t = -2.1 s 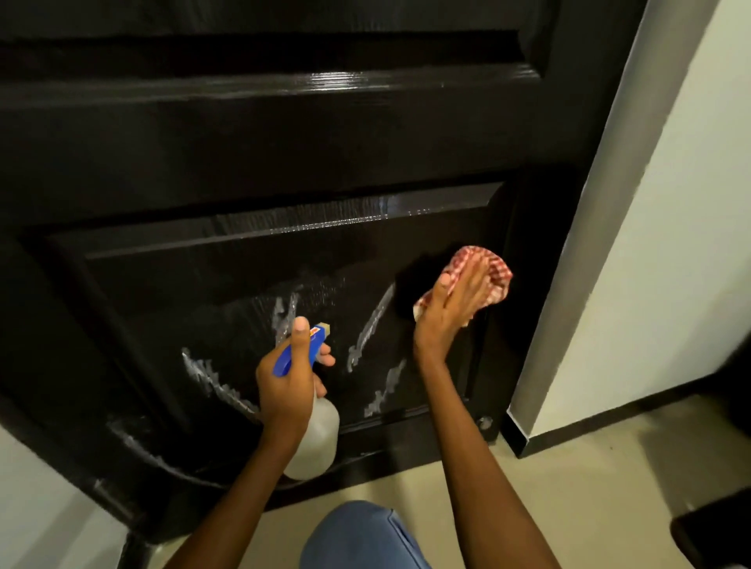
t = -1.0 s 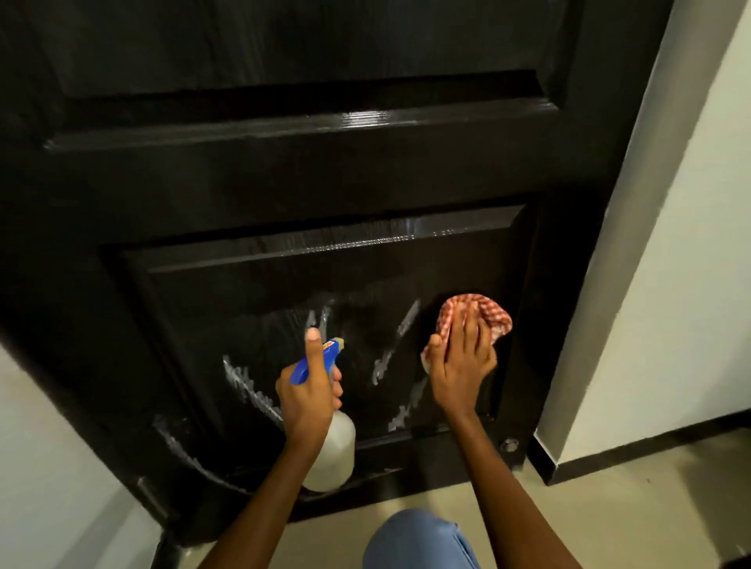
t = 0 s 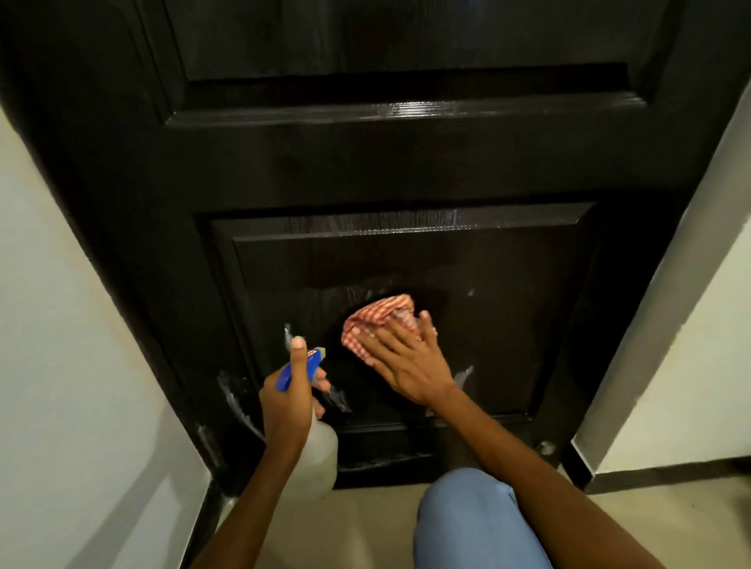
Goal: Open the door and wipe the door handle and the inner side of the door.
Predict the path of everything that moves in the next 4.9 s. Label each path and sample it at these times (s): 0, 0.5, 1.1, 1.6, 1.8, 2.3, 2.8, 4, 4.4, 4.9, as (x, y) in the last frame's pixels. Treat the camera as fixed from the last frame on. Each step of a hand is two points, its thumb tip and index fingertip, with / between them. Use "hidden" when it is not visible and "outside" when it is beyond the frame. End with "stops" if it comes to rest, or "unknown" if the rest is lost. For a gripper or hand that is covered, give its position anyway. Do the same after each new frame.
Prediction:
white spray bottle with blue trigger: (307, 434) (317, 425) (332, 448) (329, 474) (336, 477) (341, 487) (332, 490) (242, 501) (230, 467) (221, 457)
red and white checkered cloth: (380, 325) (419, 280) (491, 321) (386, 390) (416, 378) (445, 406) (470, 412) (310, 357) (299, 308) (363, 254)
left hand: (297, 342)/(326, 372) (300, 337)/(332, 359) (315, 360)/(344, 373) (314, 390)/(341, 407) (323, 394)/(348, 412) (332, 416)/(353, 425) (323, 413)/(344, 443) (219, 425)/(252, 442) (195, 386)/(235, 404) (184, 367)/(226, 381)
right hand: (377, 356)/(367, 329) (381, 299)/(396, 264) (458, 334)/(484, 303) (389, 425)/(366, 395) (411, 409)/(403, 379) (439, 399)/(448, 396) (442, 422)/(475, 404) (321, 390)/(293, 365) (300, 351)/(275, 322) (335, 284)/(338, 243)

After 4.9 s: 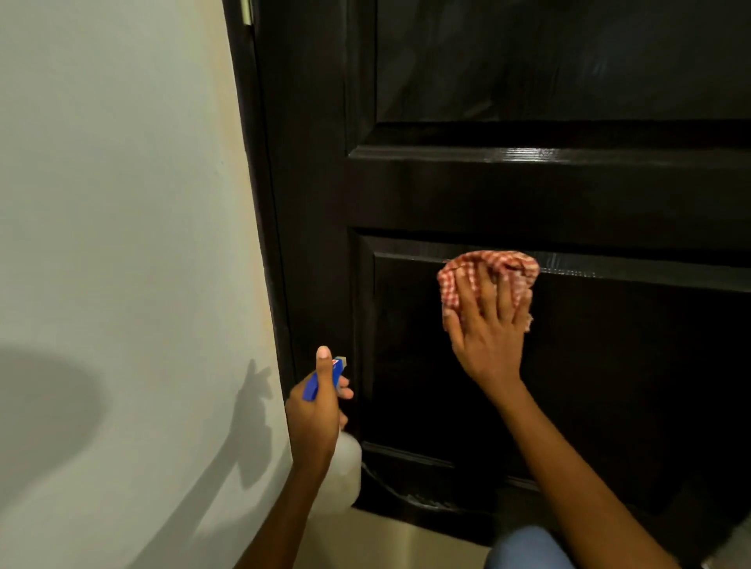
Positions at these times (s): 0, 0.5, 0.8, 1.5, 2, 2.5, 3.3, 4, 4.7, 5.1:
white spray bottle with blue trigger: (334, 443) (311, 460) (315, 502) (313, 421) (283, 455) (275, 500) (254, 527) (253, 520) outside outside
red and white checkered cloth: (488, 285) (382, 373) (371, 428) (386, 278) (373, 274) (333, 420) (314, 402) (304, 366) (312, 435) (315, 469)
left hand: (321, 354)/(344, 377) (299, 378)/(321, 397) (299, 421)/(323, 439) (297, 333)/(322, 355) (265, 373)/(291, 388) (253, 424)/(282, 443) (233, 455)/(265, 468) (233, 452)/(264, 466) (255, 489)/(278, 513) (253, 503)/(279, 515)
right hand: (455, 309)/(466, 271) (393, 407)/(364, 383) (400, 457)/(373, 454) (378, 320)/(367, 294) (368, 311)/(351, 279) (349, 439)/(331, 402) (331, 435)/(302, 414) (314, 407)/(291, 380) unknown

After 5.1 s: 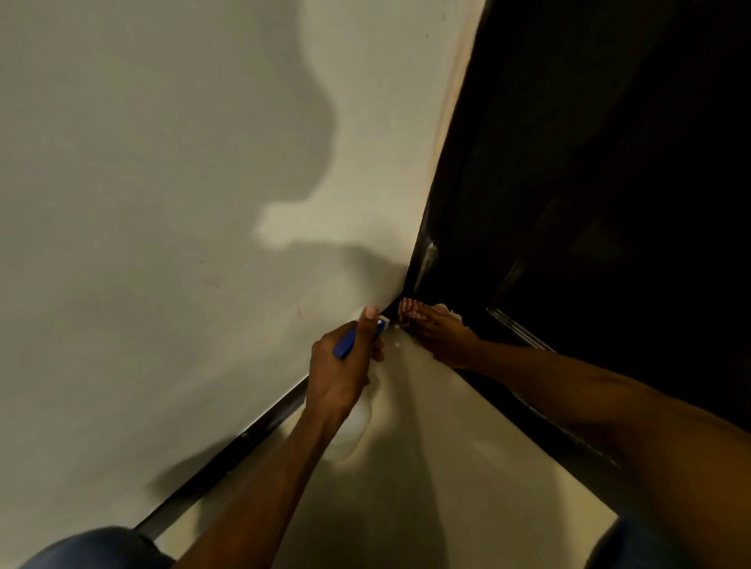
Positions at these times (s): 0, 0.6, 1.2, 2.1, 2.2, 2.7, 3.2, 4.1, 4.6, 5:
white spray bottle with blue trigger: (349, 399) (400, 402) (435, 387) (468, 397) (465, 397) (411, 395) (524, 448) (703, 557) (610, 514) (638, 536)
red and white checkered cloth: (422, 312) (481, 367) (521, 342) (650, 448) (637, 441) (505, 332) (656, 456) outside outside (724, 502)
left hand: (363, 311)/(383, 337) (431, 327)/(441, 352) (466, 317)/(474, 343) (504, 306)/(499, 351) (504, 304)/(498, 351) (451, 297)/(450, 332) (590, 380)/(559, 418) outside (726, 448)/(662, 476) outside/(685, 488)
right hand: (416, 345)/(407, 321) (509, 399)/(470, 389) (537, 381)/(502, 349) (589, 466)/(615, 430) (578, 460)/(601, 426) (472, 362)/(482, 323) (606, 465)/(637, 435) outside outside (656, 506)/(696, 475)

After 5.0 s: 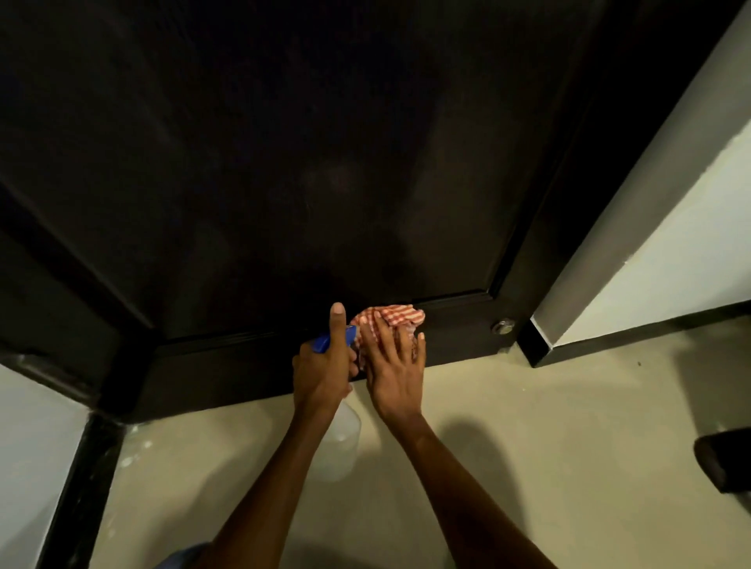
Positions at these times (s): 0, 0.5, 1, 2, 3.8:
white spray bottle with blue trigger: (334, 413) (364, 416) (418, 388) (420, 364) (368, 424)
red and white checkered cloth: (388, 323) (472, 318) (476, 311) (475, 315) (444, 351)
left hand: (334, 305)/(348, 347) (383, 311)/(388, 354) (436, 293)/(438, 345) (431, 266)/(436, 312) (369, 345)/(381, 375)
right hand: (369, 361)/(368, 322) (459, 320)/(477, 301) (470, 312)/(488, 297) (471, 315)/(489, 298) (452, 341)/(467, 351)

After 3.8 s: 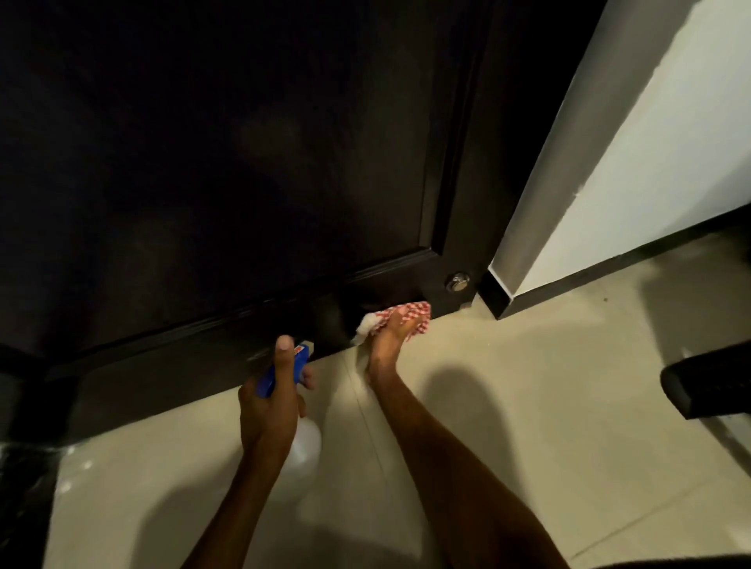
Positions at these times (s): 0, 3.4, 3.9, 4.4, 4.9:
white spray bottle with blue trigger: (291, 428) outside (135, 546) (146, 529) (101, 564)
red and white checkered cloth: (395, 320) (161, 402) (325, 338) (268, 355) (295, 351)
left hand: (278, 339)/(310, 366) outside/(64, 542) (94, 453)/(155, 462) (104, 438)/(158, 451) (44, 465)/(112, 472)
right hand: (401, 309)/(421, 316) (186, 388)/(150, 390) (334, 330)/(354, 317) (280, 390)/(242, 371) (305, 380)/(271, 364)

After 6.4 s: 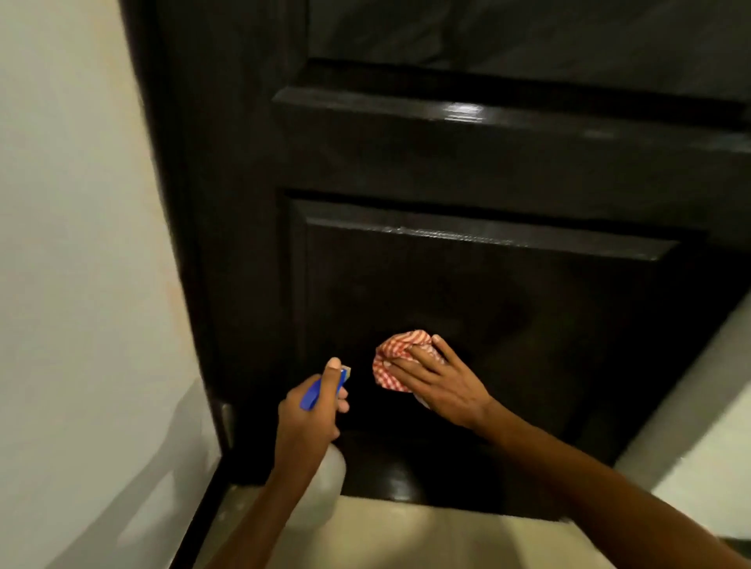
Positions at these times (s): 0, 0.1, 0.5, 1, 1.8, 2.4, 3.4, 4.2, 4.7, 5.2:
white spray bottle with blue trigger: (318, 458) (347, 431) (473, 360) (576, 255) hidden hidden outside outside outside hidden
red and white checkered cloth: (406, 360) (454, 326) (621, 274) (610, 276) outside outside outside outside outside hidden
left hand: (332, 363)/(347, 393) (366, 332)/(378, 369) (497, 256)/(503, 302) (579, 188)/(580, 237) unknown
right hand: (419, 388)/(395, 361) (460, 358)/(441, 324) (571, 283)/(629, 255) (570, 303)/(598, 263) outside outside outside outside outside unknown

